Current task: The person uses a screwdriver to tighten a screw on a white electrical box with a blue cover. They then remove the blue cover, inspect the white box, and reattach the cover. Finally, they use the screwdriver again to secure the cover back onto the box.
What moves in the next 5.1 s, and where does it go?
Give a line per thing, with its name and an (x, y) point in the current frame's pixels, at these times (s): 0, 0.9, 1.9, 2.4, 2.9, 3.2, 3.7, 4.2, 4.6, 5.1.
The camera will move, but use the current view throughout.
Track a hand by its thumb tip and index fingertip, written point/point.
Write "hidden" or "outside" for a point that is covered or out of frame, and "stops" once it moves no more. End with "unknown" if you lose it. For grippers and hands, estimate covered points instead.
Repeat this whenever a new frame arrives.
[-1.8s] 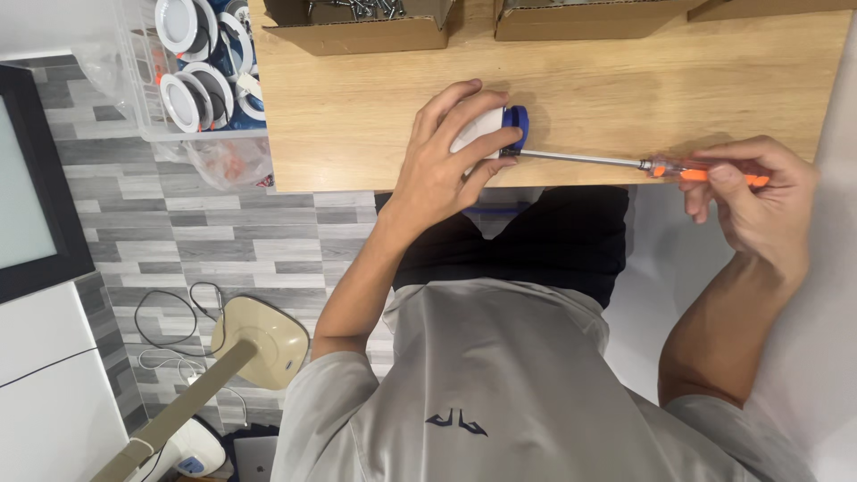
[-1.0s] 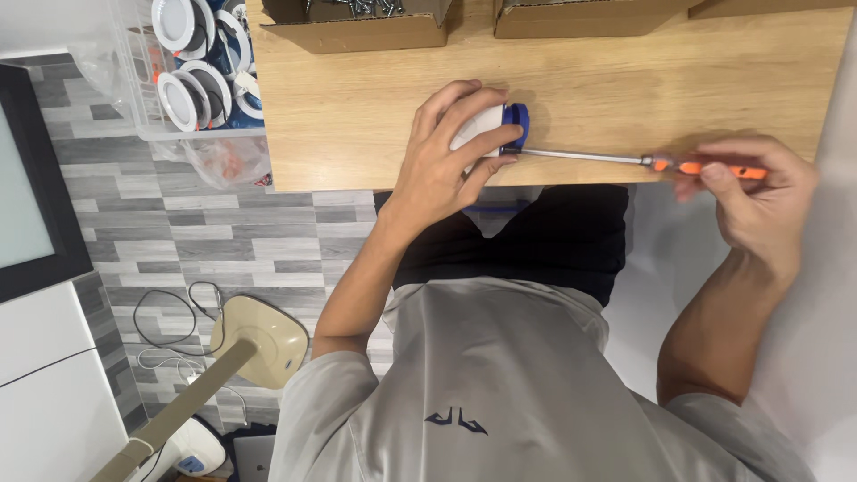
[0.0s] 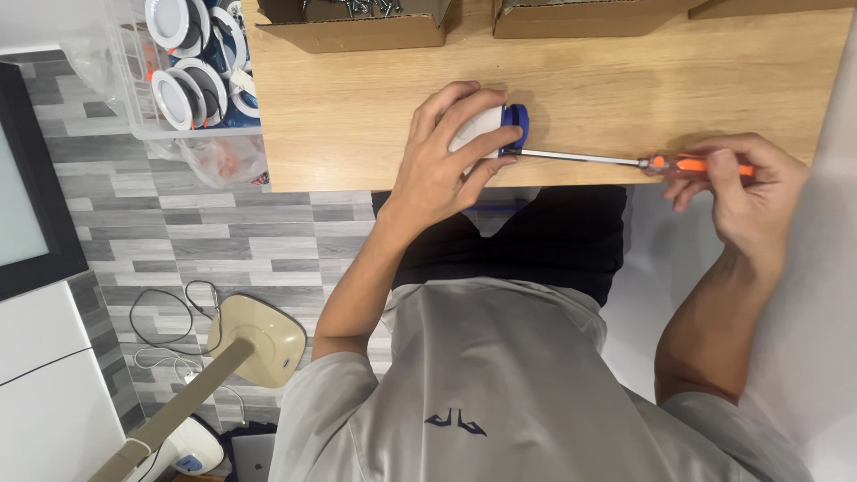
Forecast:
orange-handled screwdriver: (643, 163) (648, 159) (648, 162) (648, 160) (649, 161) (651, 156) (651, 157) (664, 169) (674, 170) (680, 152)
left hand: (514, 149)/(518, 134) (514, 151)/(518, 136) (516, 151)/(517, 135) (512, 148)/(514, 136) (499, 148)/(514, 136) (498, 148)/(514, 136) (502, 144)/(513, 136) (512, 150)/(511, 150) (437, 79)/(443, 68) (512, 157)/(488, 80)
right hand: (714, 147)/(692, 153) (682, 179)/(718, 159) (695, 166)/(713, 151) (703, 157)/(711, 150) (706, 154)/(704, 148) (692, 171)/(720, 139) (706, 167)/(718, 139) (729, 175)/(738, 165) (744, 178)/(749, 168) (751, 181)/(756, 160)

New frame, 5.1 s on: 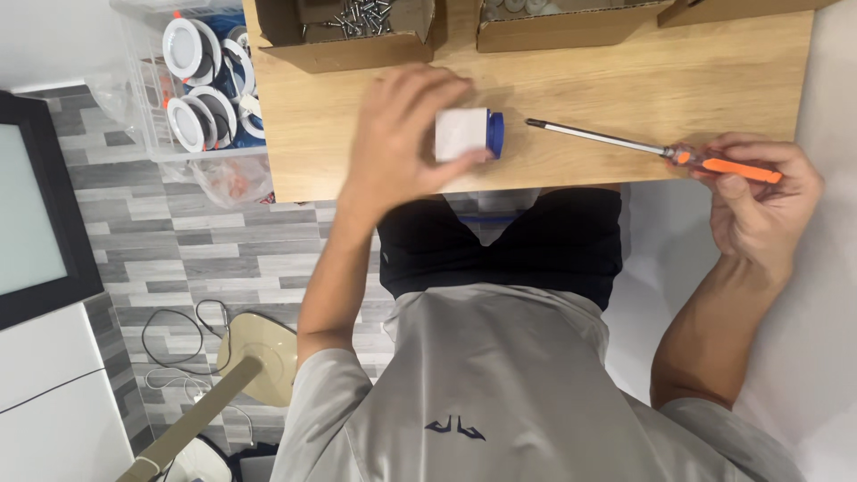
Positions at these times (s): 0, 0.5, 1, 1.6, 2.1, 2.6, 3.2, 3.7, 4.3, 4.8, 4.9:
orange-handled screwdriver: (660, 151) (653, 154) (637, 160) (630, 163) (624, 164) (623, 162) stops
left hand: (494, 158)/(468, 89) (493, 144)/(485, 107) (494, 151)/(488, 131) (491, 151)/(495, 132) (491, 152)/(499, 132) (489, 152)/(499, 134) (489, 152)/(497, 133) (484, 150)/(496, 134) (481, 152)/(494, 134) stops
right hand: (728, 175)/(733, 156) (724, 169)/(726, 152) (708, 171)/(709, 154) (700, 169)/(700, 155) (684, 158)/(670, 160) (665, 184)/(685, 143) (658, 178)/(684, 145) (657, 178)/(684, 158) (655, 173)/(682, 155) (656, 172)/(677, 159) (655, 170)/(681, 151)

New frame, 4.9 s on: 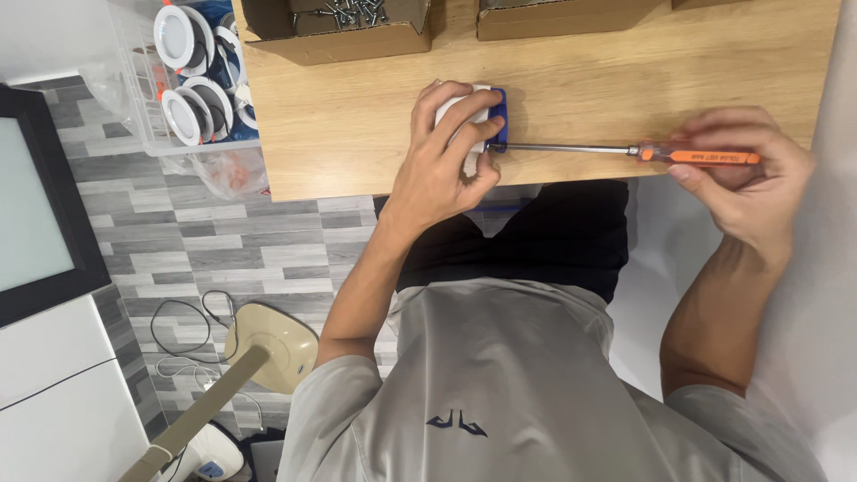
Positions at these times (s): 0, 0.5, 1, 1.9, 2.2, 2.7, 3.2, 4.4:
orange-handled screwdriver: (633, 150) (636, 149) (637, 149) (634, 154) (639, 158) (641, 154) (658, 166) (637, 90)
left hand: (481, 151)/(495, 129) (481, 148)/(495, 130) (483, 149)/(495, 131) (485, 149)/(494, 132) (487, 148)/(494, 135) (487, 151)/(492, 152) stops
right hand: (667, 164)/(696, 144) (677, 164)/(706, 149) (676, 164)/(709, 147) (695, 143)/(689, 139) (681, 175)/(700, 164) (703, 145)/(700, 141) (698, 184)/(722, 199) (666, 106)/(691, 96)

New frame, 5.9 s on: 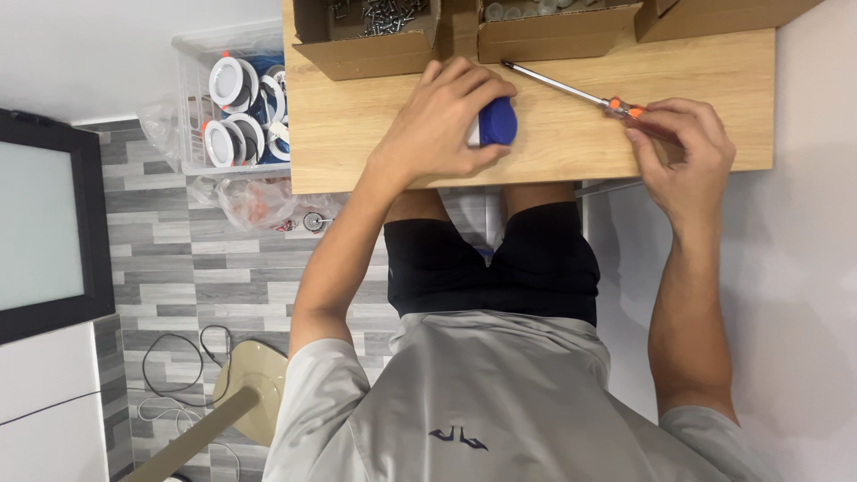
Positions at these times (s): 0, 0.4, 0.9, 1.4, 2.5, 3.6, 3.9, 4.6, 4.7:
orange-handled screwdriver: (605, 103) (606, 103) (606, 103) (606, 103) (606, 103) (570, 187) (533, 243) (516, 226) (517, 226)
blue socket cover with flip lid and black back: (497, 122) (513, 117) (503, 149) (497, 175) (443, 177) (458, 187) stops
left hand: (506, 153)/(510, 95) (501, 138)/(528, 82) (474, 162)/(511, 105) (471, 175)/(502, 135) (433, 197)/(430, 132) (476, 221)/(460, 151) (493, 209)/(448, 166) (488, 194)/(469, 165) (487, 192)/(470, 165)
right hand: (632, 125)/(640, 117) (619, 120)/(631, 110) (532, 132)/(523, 109) (523, 159)/(516, 160) outside (582, 199)/(569, 164) (538, 251)/(519, 228) (530, 241)/(510, 220) (526, 243)/(509, 223)

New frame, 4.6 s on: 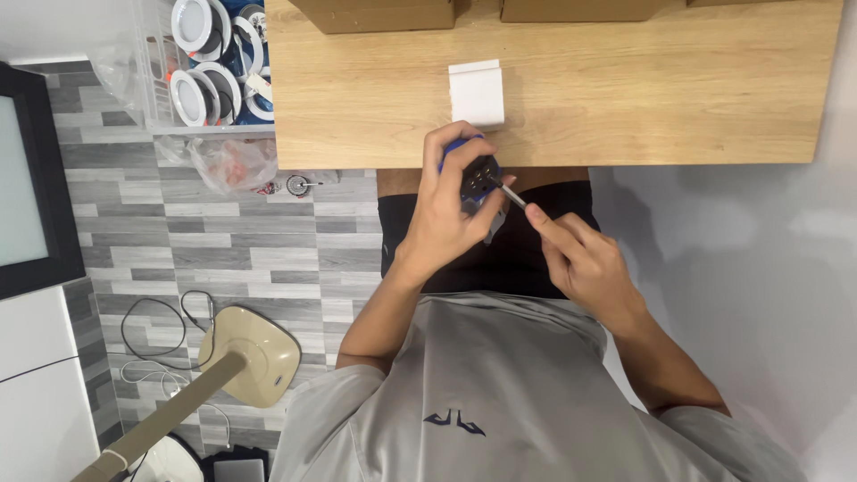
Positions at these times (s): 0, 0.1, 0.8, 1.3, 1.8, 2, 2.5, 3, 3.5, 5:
orange-handled screwdriver: (536, 214) (536, 214) (524, 221) (522, 220) (526, 229) (522, 222) (517, 227) (522, 249) (545, 243) (656, 103)
blue socket cover with flip lid and black back: (471, 174) (472, 174) (470, 177) (472, 180) (478, 180) (475, 178) (470, 178) (475, 182) (422, 164) (492, 201)
left hand: (508, 179)/(492, 146) (508, 177)/(493, 147) (495, 171)/(480, 142) (496, 172)/(482, 144) (501, 176)/(491, 143) (498, 173)/(486, 141) (493, 173)/(480, 141) (496, 176)/(487, 144) (460, 190)/(424, 133) (465, 180)/(513, 164)
right hand: (548, 230)/(529, 208) (543, 232)/(527, 211) (529, 234)/(514, 209) (528, 232)/(512, 209) (531, 241)/(516, 212) (528, 235)/(512, 210) (521, 239)/(506, 216) (531, 254)/(508, 226) (543, 253)/(522, 227) (622, 104)/(623, 94)

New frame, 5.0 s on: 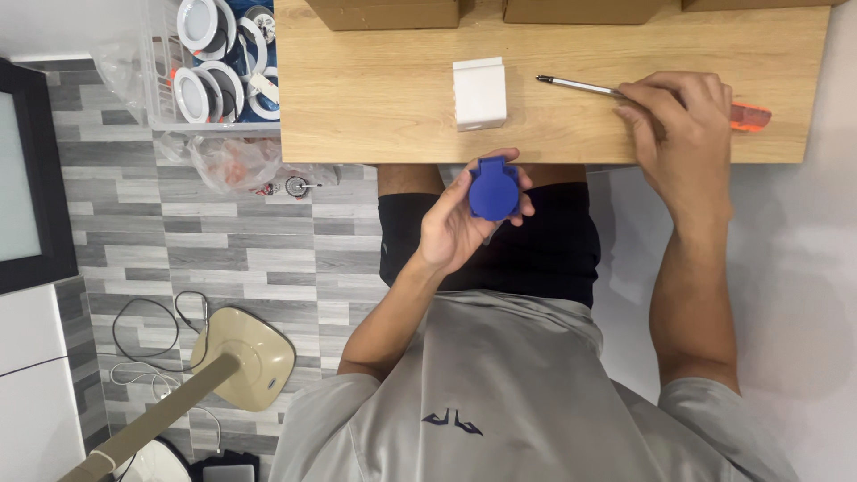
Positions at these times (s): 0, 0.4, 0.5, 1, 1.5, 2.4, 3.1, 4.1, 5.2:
blue socket cover with flip lid and black back: (494, 191) (505, 190) (509, 196) (520, 206) (515, 205) (511, 204) (503, 203) (506, 193) (523, 178)
left hand: (468, 170)/(515, 156) (473, 178)/(522, 161) (479, 182)/(521, 162) (489, 178)/(538, 203) (488, 174)/(533, 211) (476, 183)/(528, 179) (477, 183)/(525, 170) (530, 223)/(506, 149) (517, 203)/(512, 165)
right hand: (620, 100)/(622, 91) (511, 226)/(520, 165) (505, 215)/(509, 168) (560, 155)/(553, 181) (559, 150)/(549, 180) (517, 224)/(522, 188) (494, 225)/(509, 193) (539, 205)/(535, 161) (539, 189)/(540, 152)

